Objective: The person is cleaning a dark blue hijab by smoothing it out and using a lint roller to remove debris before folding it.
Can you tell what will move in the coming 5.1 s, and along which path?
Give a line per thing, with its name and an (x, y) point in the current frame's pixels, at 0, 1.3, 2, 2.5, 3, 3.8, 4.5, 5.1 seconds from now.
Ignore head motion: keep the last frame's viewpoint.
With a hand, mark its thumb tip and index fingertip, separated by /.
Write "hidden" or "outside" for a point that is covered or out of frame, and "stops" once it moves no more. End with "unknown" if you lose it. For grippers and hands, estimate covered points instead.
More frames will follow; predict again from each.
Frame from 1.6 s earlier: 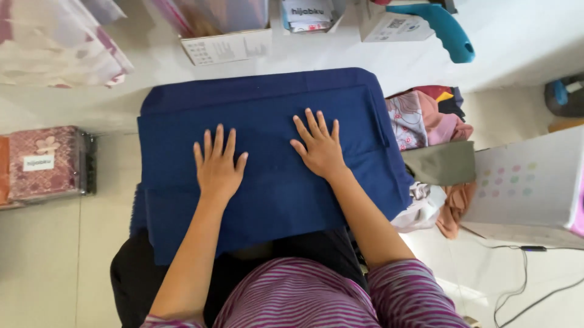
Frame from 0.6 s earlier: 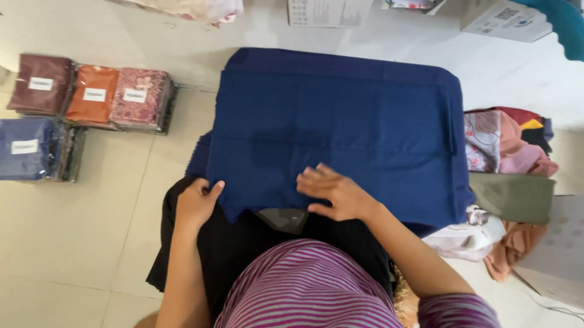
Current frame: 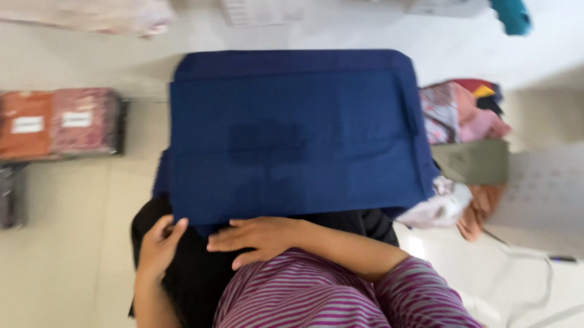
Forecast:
lint roller with blue handle: (509, 13) (509, 13) (308, 138) (235, 184) (399, 162) (278, 190) (361, 136) (446, 197)
left hand: (184, 222)/(182, 225) (230, 172)/(209, 150) (156, 218)/(128, 215) (190, 161)/(186, 140) (194, 159)/(192, 140) (194, 162)/(191, 140) (216, 139)/(211, 124) (238, 139)/(227, 117)
right hand: (236, 268)/(209, 248) (415, 168)/(438, 159) outside (246, 191)/(236, 181) (414, 174)/(408, 155) (285, 197)/(276, 187) (372, 145)/(374, 129) (456, 204)/(456, 193)

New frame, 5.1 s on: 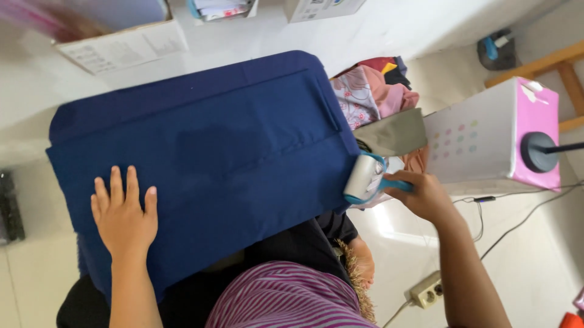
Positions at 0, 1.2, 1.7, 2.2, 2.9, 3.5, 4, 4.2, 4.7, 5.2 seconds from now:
dark blue hijab: (205, 173) (212, 170) (212, 177) (218, 167) (220, 173) (220, 151) (210, 139) (210, 141) (218, 135) (206, 139)
lint roller with blue handle: (379, 181) outside outside outside stops
left hand: (151, 190)/(130, 168) (148, 189)/(127, 166) (155, 208)/(147, 195) (165, 274)/(164, 268) (159, 295)/(147, 270) (75, 223)/(69, 220) (67, 151)/(63, 163) (70, 152)/(58, 161) (63, 186)/(55, 177) (71, 190)/(51, 185)
right hand: (387, 191)/(385, 179) outside (365, 55)/(369, 26) (320, 216)/(315, 199) (363, 182)/(358, 179) (351, 101)/(352, 107) (311, 77)/(315, 77) (309, 76)/(315, 79) (333, 92)/(334, 92) (324, 90)/(332, 80)

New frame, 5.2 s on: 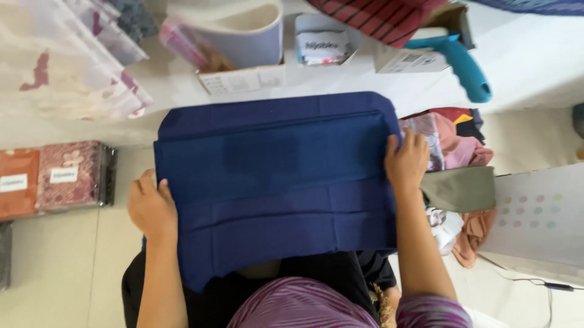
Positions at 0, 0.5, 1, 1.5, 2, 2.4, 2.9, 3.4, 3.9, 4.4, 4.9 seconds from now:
lint roller with blue handle: (451, 51) (451, 51) (451, 51) (451, 51) (451, 51) (451, 51) (451, 51) (451, 51) (451, 51) (448, 45) (279, 169)
left hand: (163, 180)/(152, 173) (234, 163)/(220, 140) (255, 159)/(243, 135) (216, 157)/(196, 138) (256, 169)/(240, 146) (207, 172)/(188, 153) (173, 187)/(161, 195) (172, 191)/(162, 196) (174, 183)/(143, 185) (172, 192)/(146, 187) (191, 173)/(188, 163)
right hand: (393, 137)/(404, 129) (343, 140)/(344, 120) (312, 151)/(312, 128) (359, 134)/(364, 116) (322, 162)/(323, 139) (370, 156)/(377, 137) (306, 138)/(312, 117) (246, 134)/(245, 115) (246, 136)/(242, 119) (447, 52)/(456, 44) (292, 175)/(296, 161)

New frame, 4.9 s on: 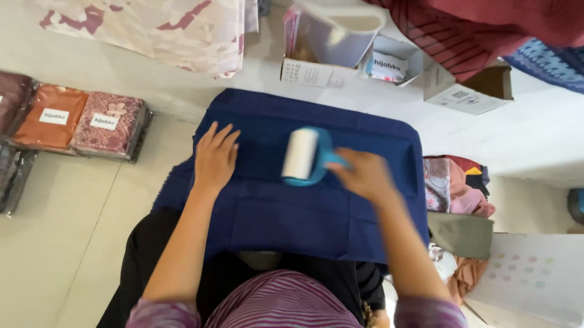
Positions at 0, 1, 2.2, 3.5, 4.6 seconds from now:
dark blue hijab: (306, 157) (292, 153) (301, 152) (299, 151) (296, 151)
lint roller with blue handle: (320, 158) (329, 158) (294, 135) (364, 175) (407, 142)
left hand: (237, 142)/(238, 132) (237, 142)/(235, 124) (249, 133)/(241, 116) stops
right hand: (330, 166)/(336, 155) (334, 152)/(346, 160) (299, 123)/(309, 134) (372, 168)/(375, 176) (411, 147)/(412, 140)

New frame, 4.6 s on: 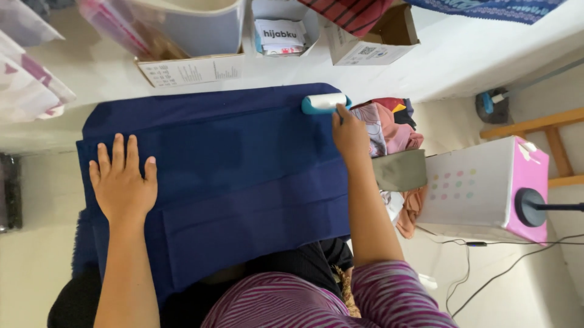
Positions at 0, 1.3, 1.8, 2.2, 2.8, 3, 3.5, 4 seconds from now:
dark blue hijab: (214, 157) (217, 157) (231, 151) (236, 157) (242, 154) (242, 154) (249, 153) (256, 151)
lint roller with blue handle: (332, 108) (359, 165) (408, 27) (389, 35) (403, 49) stops
left hand: (149, 159)/(130, 137) (149, 161)/(129, 138) (153, 159)/(134, 138) (151, 158)/(131, 138) (112, 202)/(84, 210) (112, 205)/(82, 223) (105, 191)/(76, 202) (118, 170)/(117, 164)
right hand: (336, 114)/(336, 104) (370, 175)/(370, 163) (428, 37)/(418, 27) (388, 28)/(410, 12) (225, 136)/(227, 114) (224, 136)/(221, 116) (223, 137)/(218, 120) (232, 131)/(227, 116)

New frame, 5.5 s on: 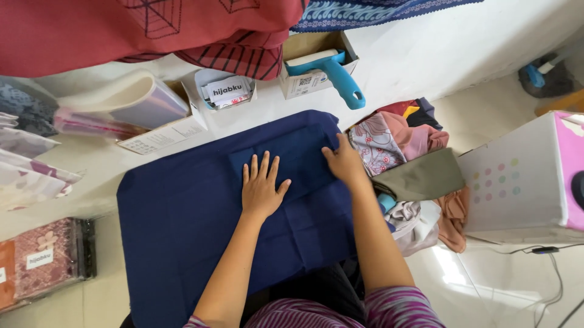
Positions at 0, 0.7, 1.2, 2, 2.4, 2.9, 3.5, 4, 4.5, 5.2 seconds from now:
dark blue hijab: (287, 164) (283, 163) (278, 169) (282, 171) (279, 170) (276, 170) (278, 173) (280, 171) (282, 169) (277, 171)
left hand: (289, 180)/(277, 158) (277, 183)/(265, 158) (257, 177)/(242, 158) (242, 158)/(225, 157) (250, 179)/(230, 167) (247, 205)/(255, 195) (245, 218)/(242, 188) (256, 180)/(249, 163) (264, 183)/(240, 165) (264, 184)/(236, 165)
right hand: (323, 149)/(335, 135) (270, 171)/(266, 153) (298, 150)/(305, 132) (296, 151)/(304, 132) (296, 151)/(304, 132) (297, 152)/(305, 133) (295, 152)/(303, 133) (274, 165)/(269, 144) (296, 161)/(302, 139) (282, 156)/(286, 133)

